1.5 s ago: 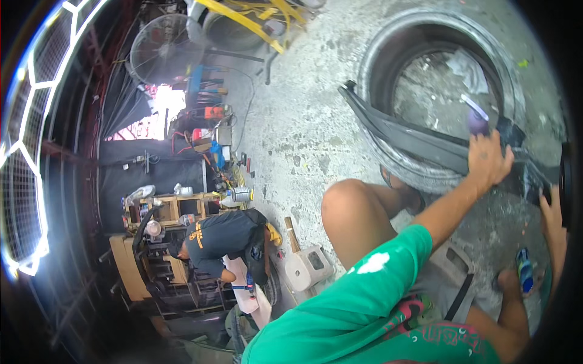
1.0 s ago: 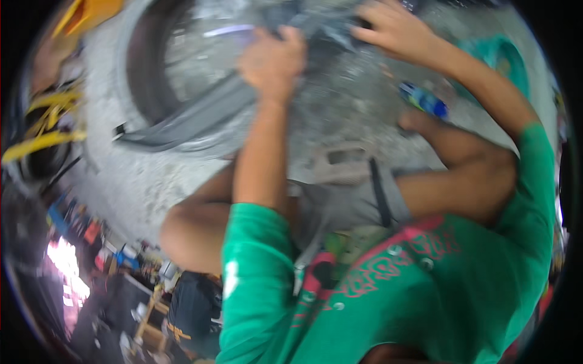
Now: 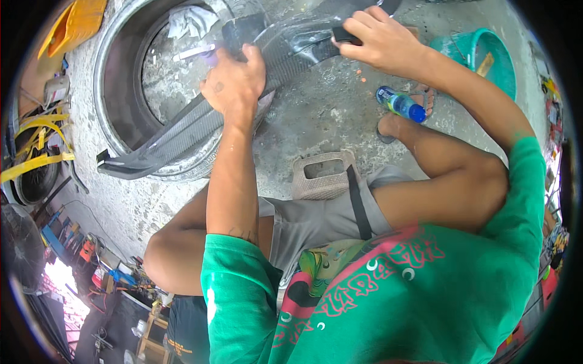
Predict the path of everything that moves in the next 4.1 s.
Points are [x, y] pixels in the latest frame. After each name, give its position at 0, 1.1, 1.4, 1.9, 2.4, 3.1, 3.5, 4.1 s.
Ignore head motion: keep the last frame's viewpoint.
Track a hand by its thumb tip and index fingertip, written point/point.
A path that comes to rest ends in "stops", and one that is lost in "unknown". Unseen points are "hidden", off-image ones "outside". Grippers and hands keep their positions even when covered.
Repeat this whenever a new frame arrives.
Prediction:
black sanding block: [346, 35] [348, 22] [318, 30] [436, 27] [498, 45] outside outside [409, 2]
beige plastic stool: [323, 175] [323, 175] [323, 175] [323, 175] [323, 175] [323, 175] [323, 170] [269, 187]
left hand: [248, 51]/[223, 55] [247, 46]/[219, 48] [242, 50]/[218, 60] [249, 43]/[223, 49] [242, 40]/[204, 47] [344, 157]/[333, 136] [353, 169]/[344, 173] [276, 182]/[269, 189]
right hand: [356, 53]/[352, 47] [355, 38]/[356, 32] [327, 48]/[321, 42] [336, 27]/[339, 22] [489, 35]/[495, 37] [431, 15]/outside [318, 23]/[304, 18] outside

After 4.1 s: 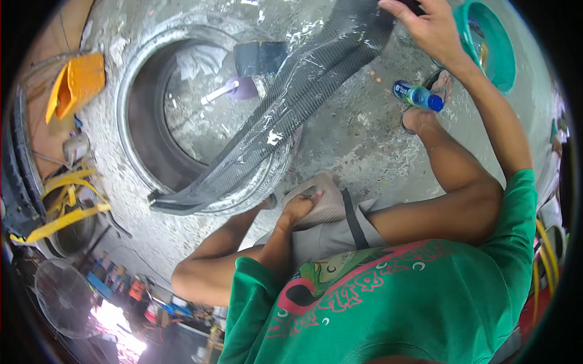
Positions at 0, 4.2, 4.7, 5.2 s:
blue-capped plastic bottle: [417, 96] [189, 203] [262, 130] [182, 105]
teal plastic bucket: [483, 45] hidden hidden [472, 87]
left hand: [321, 194]/[315, 202] [169, 217]/[167, 201] [236, 142]/[231, 118] [200, 100]/[181, 91]

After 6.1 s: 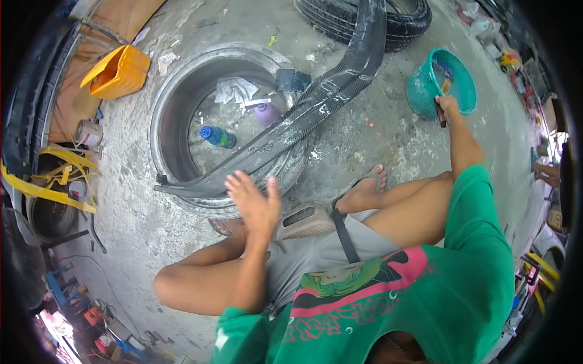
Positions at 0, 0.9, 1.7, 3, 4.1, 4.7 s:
black sanding block: [441, 114] [407, 165] [417, 146] [304, 105] hidden hidden
teal plastic bucket: [442, 85] [405, 112] [410, 122] [398, 119] stops
beige plastic stool: [304, 221] [304, 221] [301, 233] [248, 238] stops
left hand: [270, 177]/[234, 169] [246, 198]/[229, 175] [307, 226]/[304, 223] [203, 205]/[195, 169] [201, 207]/[191, 174] [203, 213]/[194, 186]
right hand: [433, 96]/[437, 102] [391, 144]/[398, 146] [413, 148]/[417, 144] [296, 111]/[301, 108] [303, 125]/[304, 121] [287, 130]/[282, 122]

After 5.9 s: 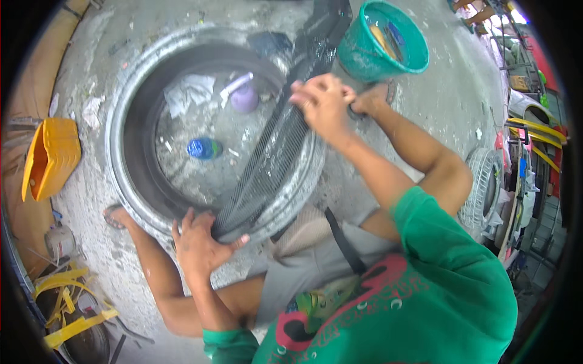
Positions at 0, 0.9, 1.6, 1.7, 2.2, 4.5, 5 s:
black sanding block: [305, 91] [313, 72] [296, 133] [315, 84] [324, 97] hidden [296, 122]
left hand: [246, 241]/[211, 218] [254, 239]/[219, 215] [253, 239]/[220, 215] [251, 237]/[218, 215] [252, 234]/[219, 211] [206, 196]/[188, 192] [191, 209]/[174, 205]
right hand: [295, 96]/[297, 88] [310, 81]/[303, 79] [288, 137]/[289, 130] [307, 97]/[308, 88] [300, 117]/[297, 109] unknown

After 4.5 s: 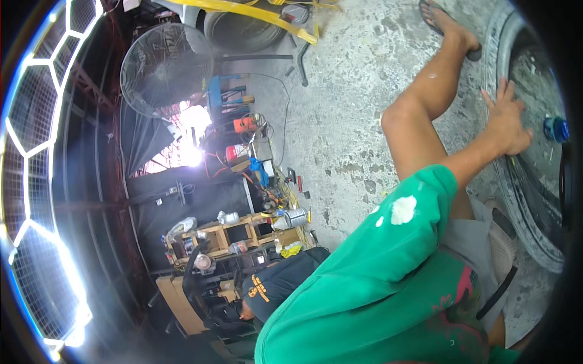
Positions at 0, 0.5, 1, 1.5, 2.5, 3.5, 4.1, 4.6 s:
left hand: [527, 134]/[519, 107] [514, 117]/[505, 92] [520, 123]/[513, 98] [511, 115]/[504, 95] [507, 109]/[501, 94] [505, 109]/[499, 94] [509, 117]/[505, 97] [515, 124]/[509, 102]

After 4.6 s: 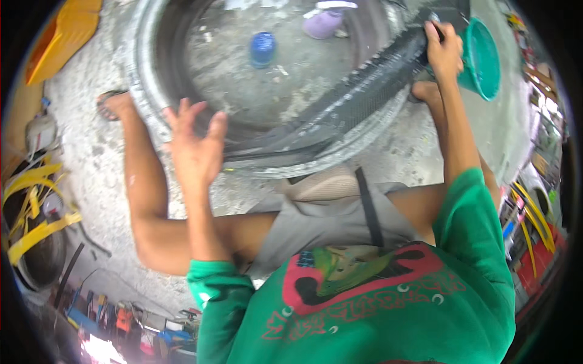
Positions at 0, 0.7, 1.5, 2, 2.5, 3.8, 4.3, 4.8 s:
black sanding block: [438, 32] [442, 33] [438, 48] [441, 36] [443, 26] [428, 50] hidden hidden
left hand: [223, 115]/[205, 103] [221, 114]/[203, 105] [221, 116]/[203, 108] [224, 111]/[200, 107] [224, 111]/[203, 106] [216, 112]/[201, 108] [202, 106]/[198, 105] [205, 104]/[201, 103]
right hand: [426, 27]/[433, 24] [433, 25]/[442, 26] [428, 36]/[439, 35] [431, 19]/[441, 21] [434, 17]/[442, 19] [419, 39]/[432, 36] unknown

